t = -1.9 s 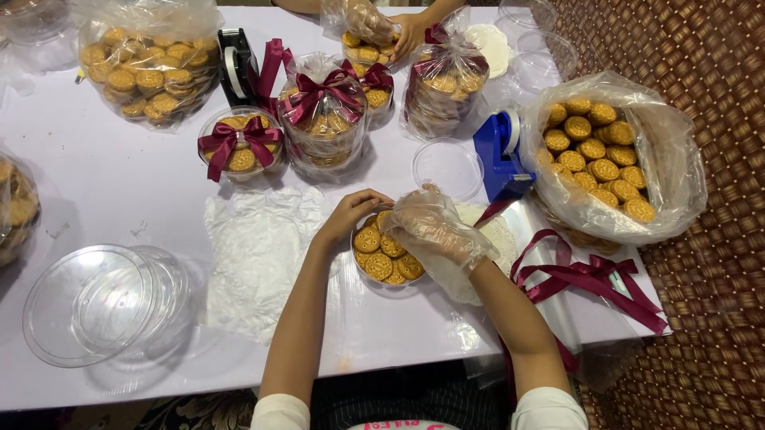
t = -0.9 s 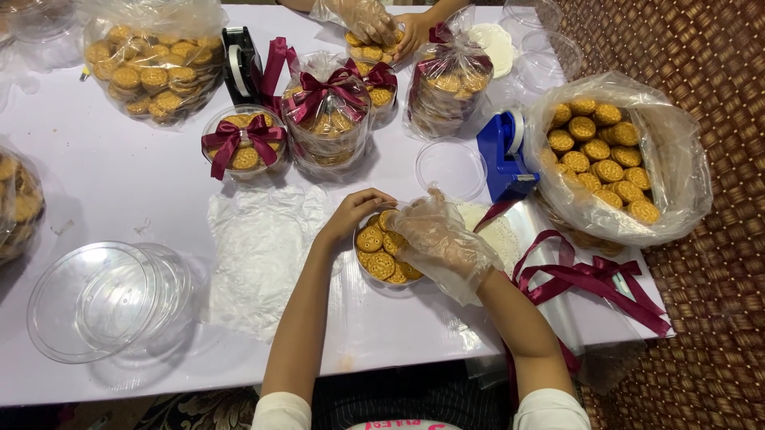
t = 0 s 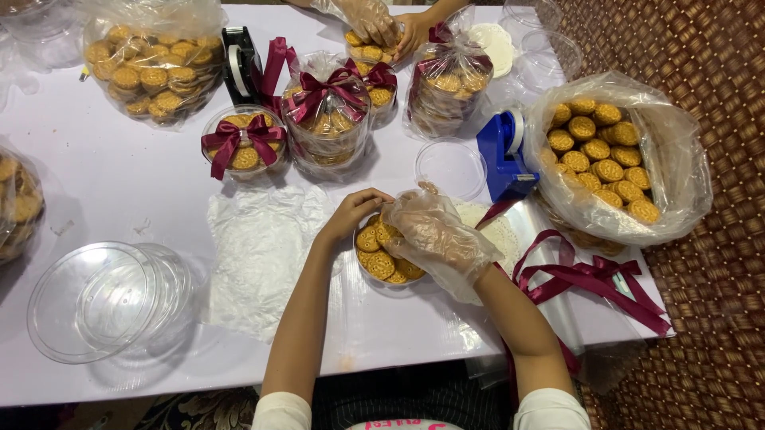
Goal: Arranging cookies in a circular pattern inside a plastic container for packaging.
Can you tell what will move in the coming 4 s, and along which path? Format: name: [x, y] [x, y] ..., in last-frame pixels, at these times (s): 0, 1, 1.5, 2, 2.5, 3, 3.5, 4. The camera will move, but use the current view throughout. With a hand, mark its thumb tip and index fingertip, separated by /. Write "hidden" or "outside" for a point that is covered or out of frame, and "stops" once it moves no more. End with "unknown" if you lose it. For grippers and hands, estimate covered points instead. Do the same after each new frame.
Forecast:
right hand: [371, 242]/[394, 207] [377, 245]/[388, 228] [367, 234]/[374, 210] [373, 232]/[378, 212] [473, 173]/[475, 161] [602, 145]/[605, 136] [563, 146]/[575, 149] [552, 172]/[557, 165]

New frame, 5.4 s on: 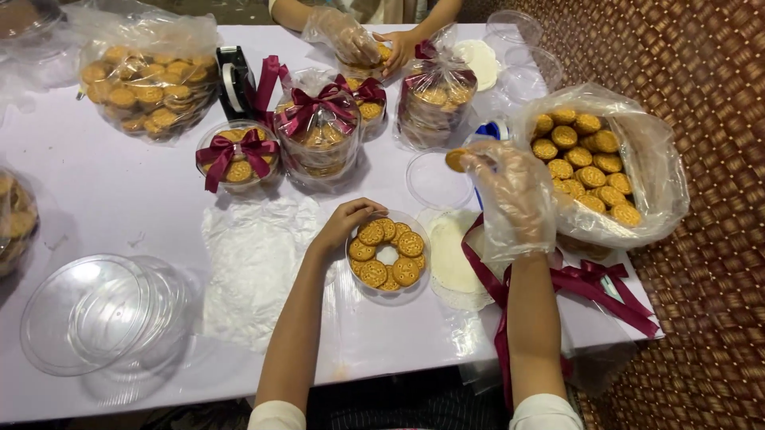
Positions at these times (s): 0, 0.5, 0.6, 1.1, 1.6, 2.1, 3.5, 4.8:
round golden embossed cookie: [458, 160] [370, 247] [368, 251] [363, 261] stops
right hand: [456, 163]/[459, 158] [379, 231]/[375, 222] [377, 235]/[373, 226] [360, 247]/[361, 241] [368, 249]/[373, 244] [380, 257]/[380, 256] [547, 169]/[565, 143] [564, 138]/[576, 142]

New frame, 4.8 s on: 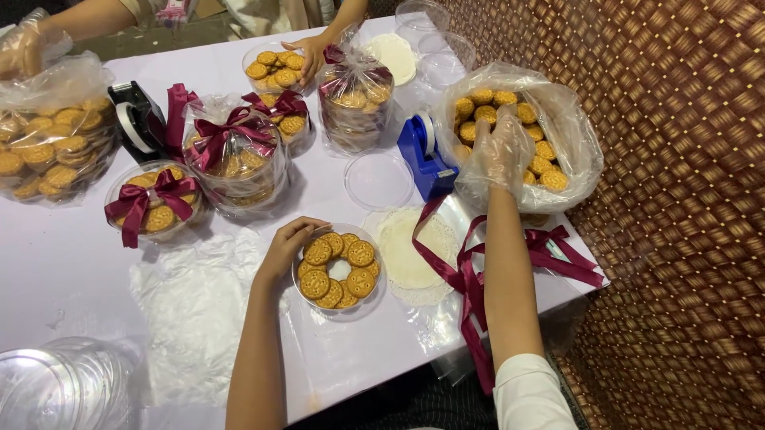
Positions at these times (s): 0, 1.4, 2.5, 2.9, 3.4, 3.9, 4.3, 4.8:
round golden embossed cookie: hidden [485, 116] [358, 201] [341, 243] stops
right hand: [480, 121]/[493, 123] [479, 115]/[488, 114] [354, 194]/[353, 186] [334, 238]/[324, 236] [338, 240]/[338, 233] [334, 248]/[325, 233] [346, 264]/[336, 240] [336, 212]/[338, 201]

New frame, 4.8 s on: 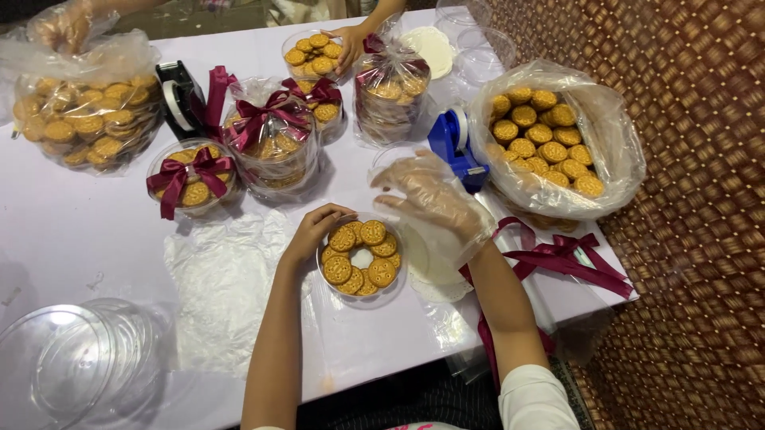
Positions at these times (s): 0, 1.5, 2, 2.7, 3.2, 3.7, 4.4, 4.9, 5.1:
round golden embossed cookie: hidden hidden [516, 114] [394, 219] [374, 260] [372, 275] stops
right hand: [369, 198]/[371, 187] [506, 138]/[524, 126] [518, 122]/[519, 113] [395, 211]/[384, 208] [370, 254]/[359, 250] [361, 258]/[359, 264] [359, 269]/[356, 268] stops

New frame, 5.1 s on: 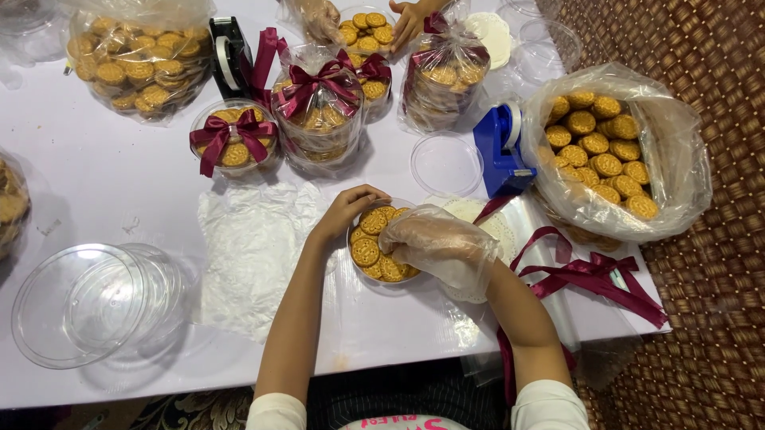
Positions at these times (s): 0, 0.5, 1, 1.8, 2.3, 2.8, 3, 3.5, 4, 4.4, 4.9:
round golden embossed cookie: hidden hidden hidden hidden hidden hidden hidden hidden [570, 128] [476, 172] [414, 241]
right hand: [393, 253]/[390, 254] [392, 250]/[392, 255] [395, 249]/[402, 250] [573, 142]/[572, 136] [577, 167]/[581, 162] [582, 159]/[580, 154] [593, 152]/[590, 151] [578, 158]/[579, 152] [589, 145]/[590, 132] [485, 162]/[482, 156] [407, 238]/[406, 229]

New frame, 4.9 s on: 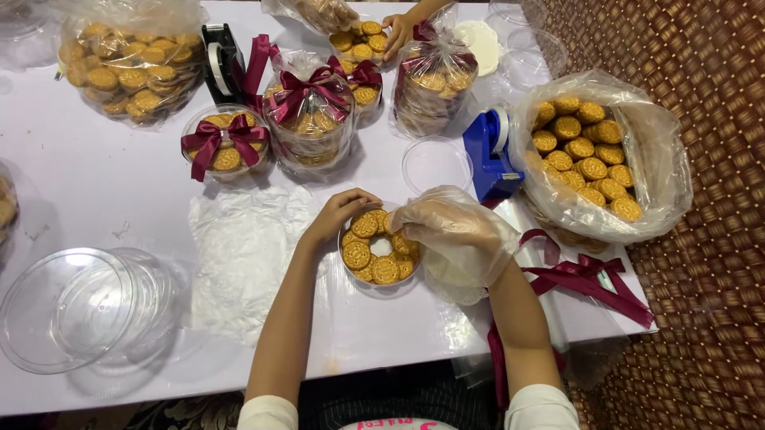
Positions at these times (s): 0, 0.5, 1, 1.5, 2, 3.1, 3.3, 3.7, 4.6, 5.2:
right hand: [397, 239]/[397, 231] [385, 239]/[388, 234] [386, 236]/[388, 225] [392, 242]/[397, 227] [385, 250]/[394, 232] [396, 251]/[399, 236] [392, 249]/[399, 235] [394, 241]/[397, 229] [438, 183]/[441, 174] [580, 143]/[573, 136]

